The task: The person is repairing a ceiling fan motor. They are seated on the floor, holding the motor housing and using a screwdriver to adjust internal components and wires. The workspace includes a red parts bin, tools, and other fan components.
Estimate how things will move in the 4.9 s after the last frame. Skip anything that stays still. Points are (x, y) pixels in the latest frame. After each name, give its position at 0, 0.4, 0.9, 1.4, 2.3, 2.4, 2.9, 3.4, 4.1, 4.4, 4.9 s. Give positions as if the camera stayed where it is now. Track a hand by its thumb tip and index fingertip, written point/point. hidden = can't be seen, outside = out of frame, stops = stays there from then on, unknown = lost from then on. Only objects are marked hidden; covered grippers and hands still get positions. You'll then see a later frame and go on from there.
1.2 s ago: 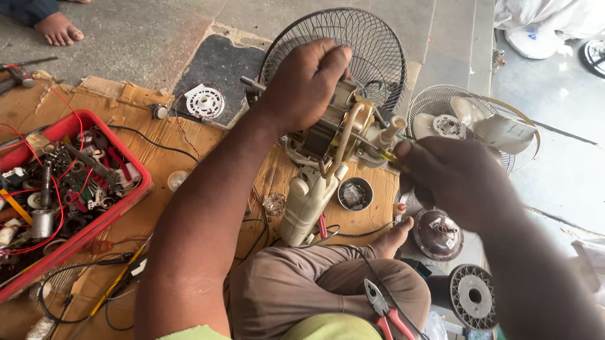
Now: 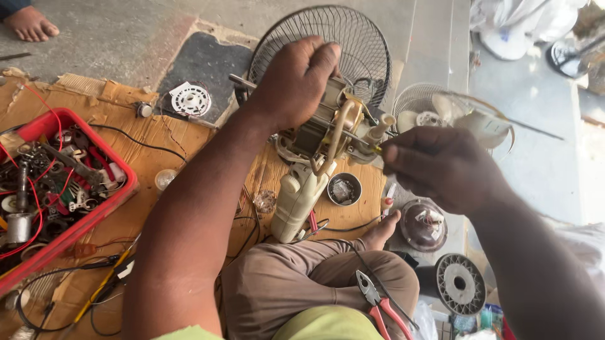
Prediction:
fan motor with cream neck: (326, 123) (334, 130) (348, 129) (363, 128) (344, 130) (341, 126) (344, 132) (374, 125) (396, 122) (398, 118) (355, 120)
yellow-handled screwdriver: (378, 148) (396, 153) (415, 149) (417, 150) (416, 154) (410, 152) (408, 159) (428, 140) (448, 121) (443, 135) (399, 153)
left hand: (335, 44)/(331, 72) (351, 47)/(344, 70) (363, 40)/(362, 51) (377, 41)/(375, 51) (362, 36)/(362, 55) (362, 38)/(361, 59) (363, 40)/(355, 67) (376, 34)/(369, 62) (398, 45)/(384, 58) (394, 41)/(387, 56) (387, 54)/(381, 78)
right hand: (396, 154)/(392, 158) (406, 166)/(403, 162) (442, 164)/(433, 162) (421, 161)/(437, 151) (433, 158)/(424, 160) (417, 175)/(421, 149) (428, 157)/(418, 168) (432, 153)/(435, 141) (446, 128)/(446, 122) (446, 144)/(455, 123) (414, 175)/(412, 155)

